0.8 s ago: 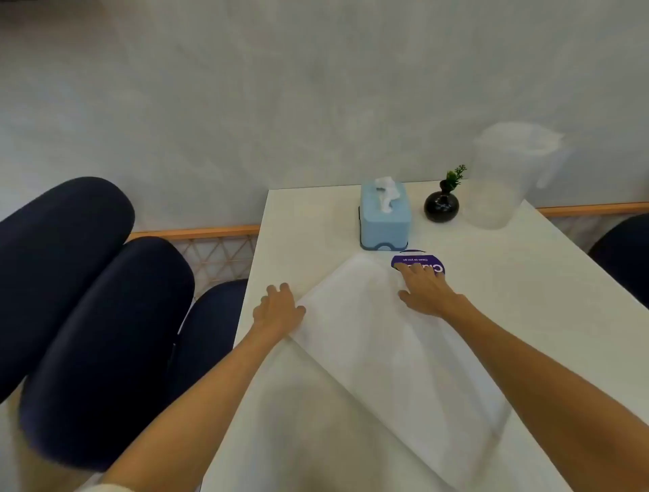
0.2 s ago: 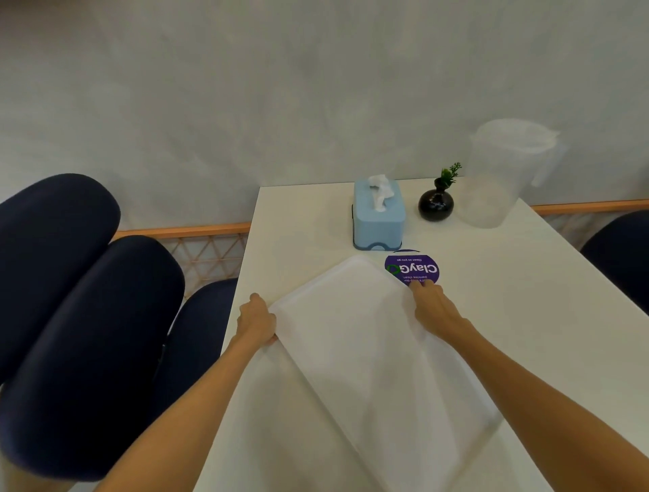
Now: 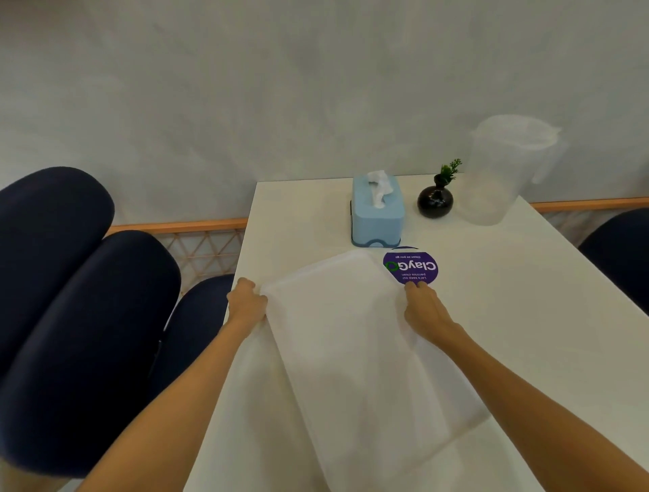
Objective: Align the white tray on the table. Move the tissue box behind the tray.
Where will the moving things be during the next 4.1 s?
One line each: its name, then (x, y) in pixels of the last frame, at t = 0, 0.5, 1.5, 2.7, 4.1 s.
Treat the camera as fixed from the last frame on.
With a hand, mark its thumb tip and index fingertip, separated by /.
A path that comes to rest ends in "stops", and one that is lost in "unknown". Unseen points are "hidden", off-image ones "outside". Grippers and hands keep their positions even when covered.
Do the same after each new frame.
white plastic tray: (360, 351) (346, 355) (308, 334) (307, 326) (307, 326)
light blue tissue box: (377, 211) (377, 211) (377, 211) (363, 202) (290, 186)
left hand: (260, 298)/(253, 288) (267, 348)/(266, 330) (236, 315)/(238, 302) (341, 174)/(321, 171) (266, 176)/(257, 183)
right hand: (412, 306)/(410, 289) (407, 309)/(404, 303) (365, 304)/(374, 290) (383, 194)/(379, 193) (314, 170)/(316, 173)

